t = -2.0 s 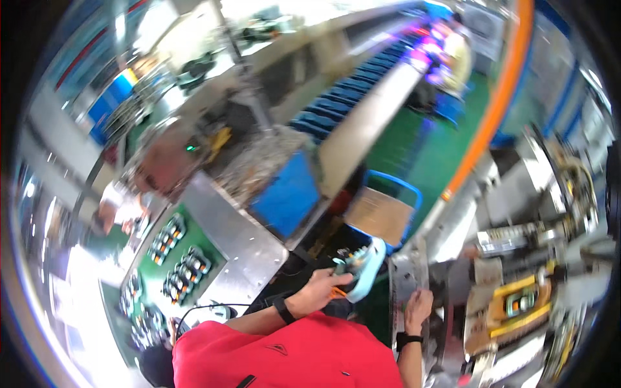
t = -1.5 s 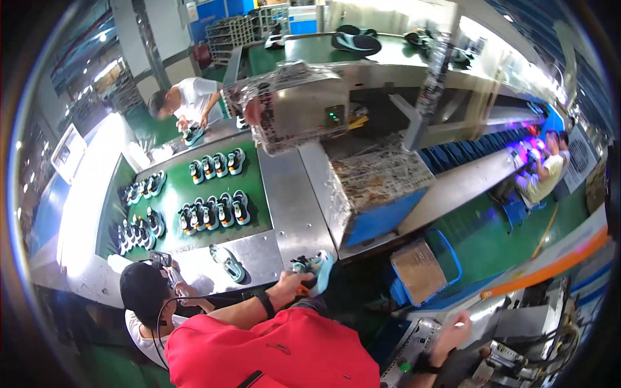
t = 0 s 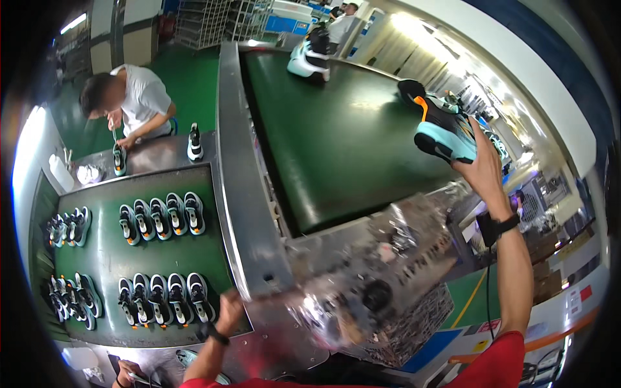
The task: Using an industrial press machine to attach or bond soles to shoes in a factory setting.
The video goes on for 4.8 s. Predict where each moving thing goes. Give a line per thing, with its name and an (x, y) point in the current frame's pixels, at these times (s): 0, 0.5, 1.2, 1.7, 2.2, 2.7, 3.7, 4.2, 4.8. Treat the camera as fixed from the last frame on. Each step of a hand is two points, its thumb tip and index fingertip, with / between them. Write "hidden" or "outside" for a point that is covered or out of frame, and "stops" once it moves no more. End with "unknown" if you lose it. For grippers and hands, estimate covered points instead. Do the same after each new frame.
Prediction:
black and turquoise sneaker: (446, 131) (473, 380) hidden hidden outside outside hidden hidden hidden
black and turquoise sneaker: hidden hidden outside outside outside outside (226, 307) (215, 290) (205, 293)
left hand: (244, 298)/(242, 289) (463, 370)/(470, 367) outside outside outside outside (229, 317)/(218, 311) (226, 307)/(207, 295) (223, 311)/(201, 298)
right hand: (459, 161)/(473, 117) (472, 378)/(494, 359) unknown

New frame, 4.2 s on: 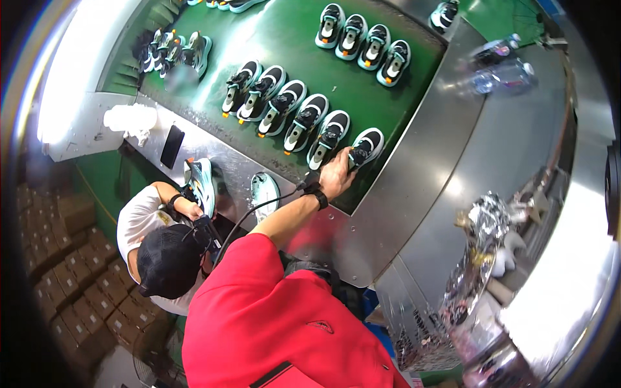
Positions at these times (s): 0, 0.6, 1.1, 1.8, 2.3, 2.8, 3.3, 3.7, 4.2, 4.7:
black and turquoise sneaker: (363, 150) (350, 146) stops
black and turquoise sneaker: hidden hidden hidden outside outside outside outside (330, 347) (357, 200) (400, 76)
left hand: (354, 172)/(350, 147) (352, 177)/(348, 149) outside outside outside outside (335, 380)/(337, 374) (326, 336)/(326, 331) (358, 197)/(351, 188) (399, 88)/(391, 81)

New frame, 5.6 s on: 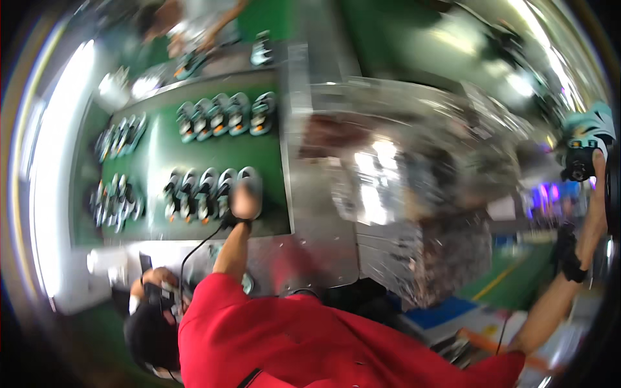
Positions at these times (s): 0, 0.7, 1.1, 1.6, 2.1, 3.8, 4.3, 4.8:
black and turquoise sneaker: (262, 113) (262, 113) (262, 113) (262, 113) (262, 113) (262, 113) (261, 117) (262, 199)
black and turquoise sneaker: (586, 142) outside outside outside outside hidden hidden hidden
black and turquoise sneaker: hidden hidden outside outside outside (286, 104) stops
left hand: (254, 197)/(243, 186) outside outside outside outside/(436, 380) (296, 115)/(283, 111) (265, 134)/(255, 118) (265, 203)/(244, 185)
right hand: (601, 161)/(601, 154) outside outside outside outside outside unknown

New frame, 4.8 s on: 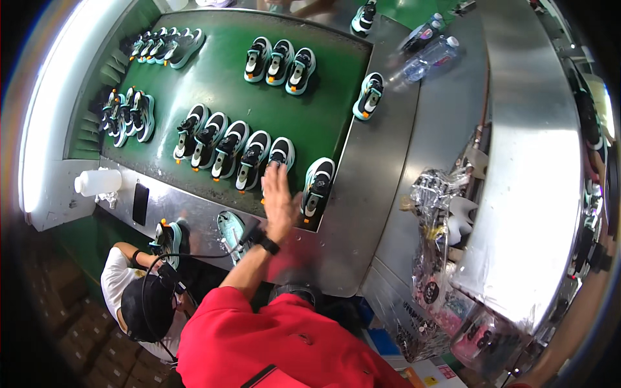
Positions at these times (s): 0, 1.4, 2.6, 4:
black and turquoise sneaker: hidden outside outside (329, 358)
left hand: (297, 193)/(284, 166) (362, 319)/(366, 308) outside (322, 345)/(321, 337)
right hand: (592, 148)/(599, 132) outside outside (345, 374)/(350, 373)

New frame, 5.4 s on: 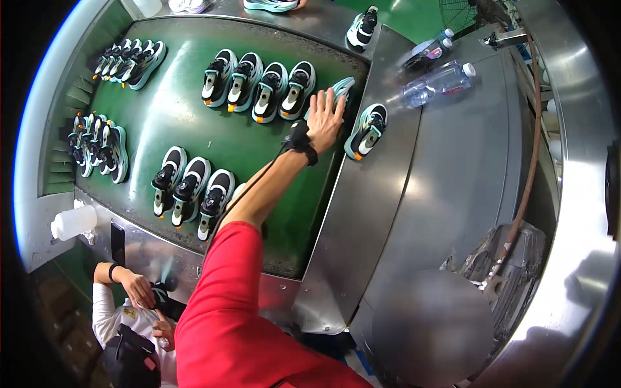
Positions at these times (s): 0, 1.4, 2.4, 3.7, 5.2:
black and turquoise sneaker: hidden outside outside outside (466, 371)
left hand: (334, 122)/(343, 94) outside outside outside (425, 372)/(432, 361)
right hand: (585, 287)/(591, 274) outside outside outside (451, 361)/(470, 365)

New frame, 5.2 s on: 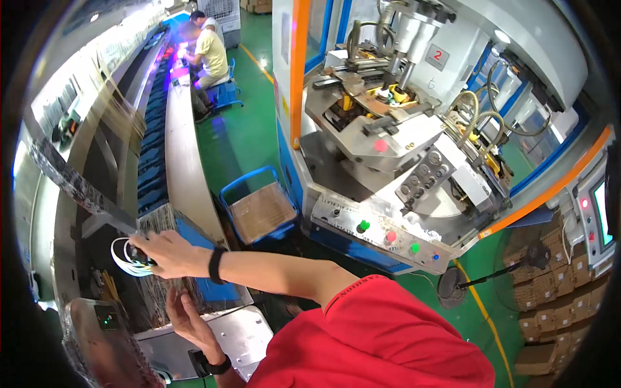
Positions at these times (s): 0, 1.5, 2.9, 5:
black and turquoise sneaker: hidden (431, 154) (351, 208) outside
black and turquoise sneaker: (138, 256) (491, 164) (437, 136) hidden
left hand: (182, 298)/(175, 290) (431, 153)/(427, 153) (351, 217)/(350, 218) outside
right hand: (157, 267)/(139, 239) (491, 169)/(493, 169) (400, 186)/(403, 178) unknown

